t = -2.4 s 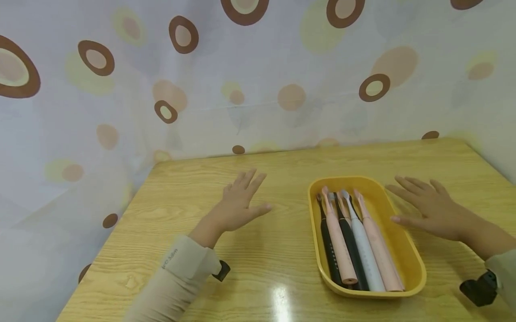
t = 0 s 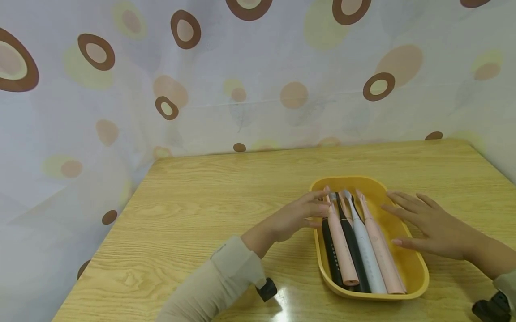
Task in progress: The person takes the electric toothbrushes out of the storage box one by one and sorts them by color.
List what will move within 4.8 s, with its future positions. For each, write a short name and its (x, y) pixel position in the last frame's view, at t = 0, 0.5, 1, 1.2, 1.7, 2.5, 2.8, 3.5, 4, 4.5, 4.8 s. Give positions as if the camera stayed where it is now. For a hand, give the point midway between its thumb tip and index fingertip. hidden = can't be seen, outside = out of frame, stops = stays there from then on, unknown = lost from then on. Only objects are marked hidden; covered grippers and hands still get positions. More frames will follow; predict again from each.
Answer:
left hand: (332, 196) (331, 187) (332, 182) (334, 182) (336, 184) (338, 188) (340, 187) (343, 188) (340, 191) (343, 195) (342, 202)

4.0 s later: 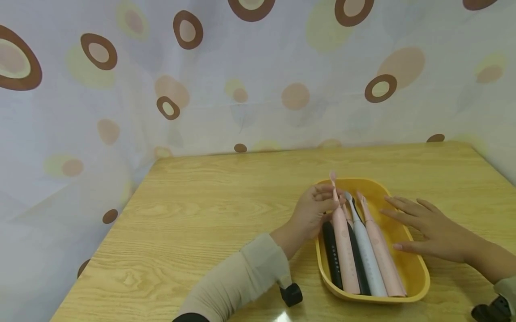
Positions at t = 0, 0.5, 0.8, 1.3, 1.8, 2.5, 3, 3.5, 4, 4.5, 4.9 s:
pink electric toothbrush: (343, 237) (342, 234) (341, 233) (340, 233) (334, 226) (309, 191) (288, 172) (277, 164) (270, 157) stops
left hand: (341, 193) (344, 197) (343, 204) (341, 206) (333, 200) (307, 172) (289, 158) (280, 150) (275, 148) stops

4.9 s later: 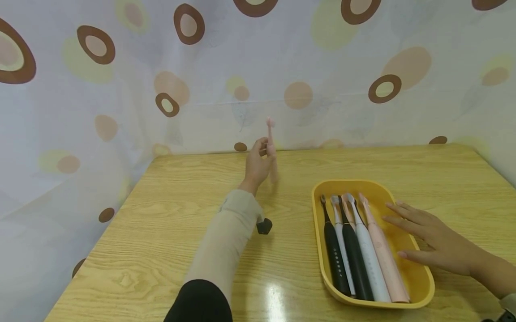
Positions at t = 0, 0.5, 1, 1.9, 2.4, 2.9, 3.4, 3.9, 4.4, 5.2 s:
left hand: (278, 148) (278, 146) (279, 146) (278, 148) (273, 148) (271, 151) (278, 161) (295, 173) (315, 186) (339, 207)

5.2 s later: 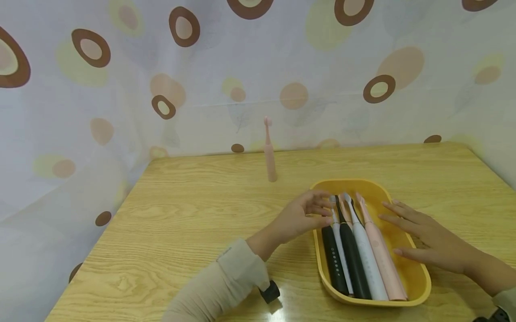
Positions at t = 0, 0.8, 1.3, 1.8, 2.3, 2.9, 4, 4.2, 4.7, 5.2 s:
black electric toothbrush with gold ring: (350, 246) (350, 246) (350, 246) (350, 246) (350, 246) (351, 241) (355, 237) (357, 236) (360, 237) (357, 231)
left hand: (335, 206) (346, 204) (350, 204) (355, 202) (359, 207) (355, 203) (353, 208) (356, 212) (363, 223) (361, 214)

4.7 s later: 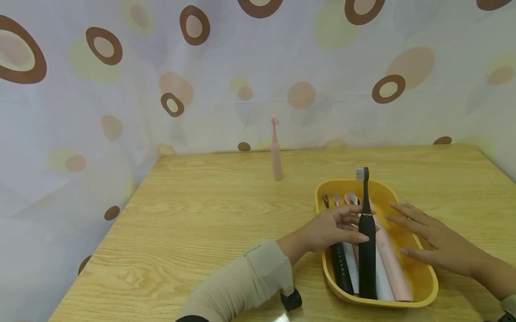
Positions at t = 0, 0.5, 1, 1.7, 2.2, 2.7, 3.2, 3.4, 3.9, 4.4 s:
black electric toothbrush with gold ring: (367, 237) (364, 231) (356, 216) (320, 189) (289, 175) (268, 167) (251, 161) (247, 159) (237, 158) (233, 156)
left hand: (370, 224) (368, 214) (359, 202) (322, 177) (293, 166) (272, 160) (259, 155) (255, 153) (244, 153) (240, 151)

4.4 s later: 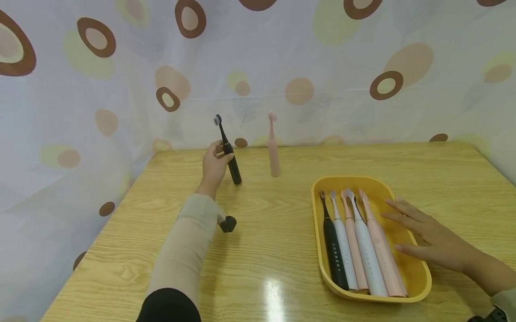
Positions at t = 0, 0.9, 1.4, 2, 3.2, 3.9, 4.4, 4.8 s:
left hand: (237, 148) (235, 147) (235, 149) (235, 148) (226, 156) (251, 164) (281, 171) (312, 185)

